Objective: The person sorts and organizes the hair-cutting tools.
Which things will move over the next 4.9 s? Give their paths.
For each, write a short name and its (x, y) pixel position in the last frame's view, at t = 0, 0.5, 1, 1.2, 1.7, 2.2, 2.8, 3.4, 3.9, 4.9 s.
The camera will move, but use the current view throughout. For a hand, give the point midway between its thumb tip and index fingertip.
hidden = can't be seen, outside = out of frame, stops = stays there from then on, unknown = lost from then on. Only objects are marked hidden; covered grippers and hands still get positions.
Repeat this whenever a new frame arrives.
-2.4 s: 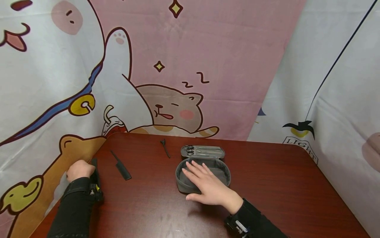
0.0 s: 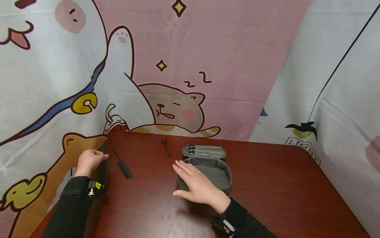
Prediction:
large black comb with handle: (104, 168) (125, 162) (143, 157) (150, 159) (161, 159) (167, 159) (171, 160) (174, 161) (185, 157) (198, 163)
left hand: (105, 160) (122, 151) (137, 149) (144, 150) (157, 153) (164, 154) (168, 154) (169, 153) (169, 154) (180, 168)
right hand: (174, 181) (172, 176) (172, 172) (171, 171) (171, 166) (173, 166) (176, 166) (180, 167) (188, 164) (204, 170)

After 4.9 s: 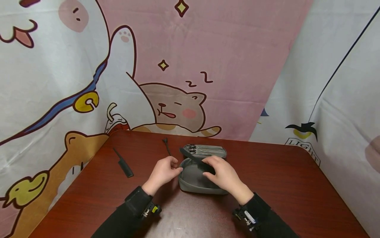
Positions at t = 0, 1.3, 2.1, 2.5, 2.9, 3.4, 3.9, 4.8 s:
large black comb with handle: (199, 162) (202, 172) (201, 179) (202, 180) (201, 180) (202, 180) (198, 179) (198, 179)
left hand: (181, 167) (180, 170) (178, 171) (177, 171) (178, 171) (178, 171) (178, 171) (169, 165)
right hand: (204, 169) (210, 177) (209, 181) (209, 183) (210, 183) (209, 182) (205, 178) (204, 172)

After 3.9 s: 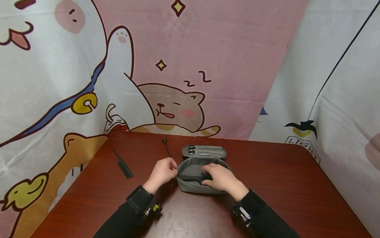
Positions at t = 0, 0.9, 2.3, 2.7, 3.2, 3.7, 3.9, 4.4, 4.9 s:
left hand: (177, 171) (168, 165) (126, 153) (120, 155) (118, 157) (117, 158) stops
right hand: (204, 178) (203, 172) (198, 178) (195, 180) (190, 184) (183, 183) unknown

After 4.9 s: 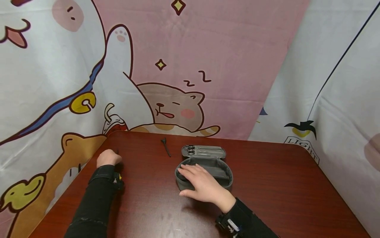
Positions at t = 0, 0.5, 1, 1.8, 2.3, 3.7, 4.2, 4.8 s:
black rat-tail comb: (118, 167) (117, 166) (123, 160) (143, 153) (158, 157) (173, 159) (175, 159) (190, 159)
left hand: (116, 161) (116, 161) (123, 154) (143, 143) (158, 147) (174, 150) (176, 152) (177, 152)
right hand: (180, 182) (179, 179) (175, 173) (177, 166) (177, 164) (179, 166) (181, 166) (194, 161)

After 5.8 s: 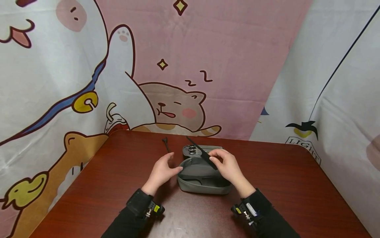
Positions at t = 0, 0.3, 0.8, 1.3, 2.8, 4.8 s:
black rat-tail comb: (204, 154) (206, 155) (207, 156) (206, 156) (205, 170) (205, 175)
right hand: (211, 157) (213, 157) (214, 157) (212, 159) (213, 171) (211, 172)

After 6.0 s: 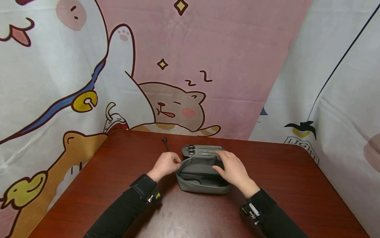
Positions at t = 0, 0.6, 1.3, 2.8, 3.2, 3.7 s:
left hand: (182, 166) (182, 166) (174, 158) (172, 153) (172, 153) (167, 155)
right hand: (216, 160) (225, 162) (227, 166) stops

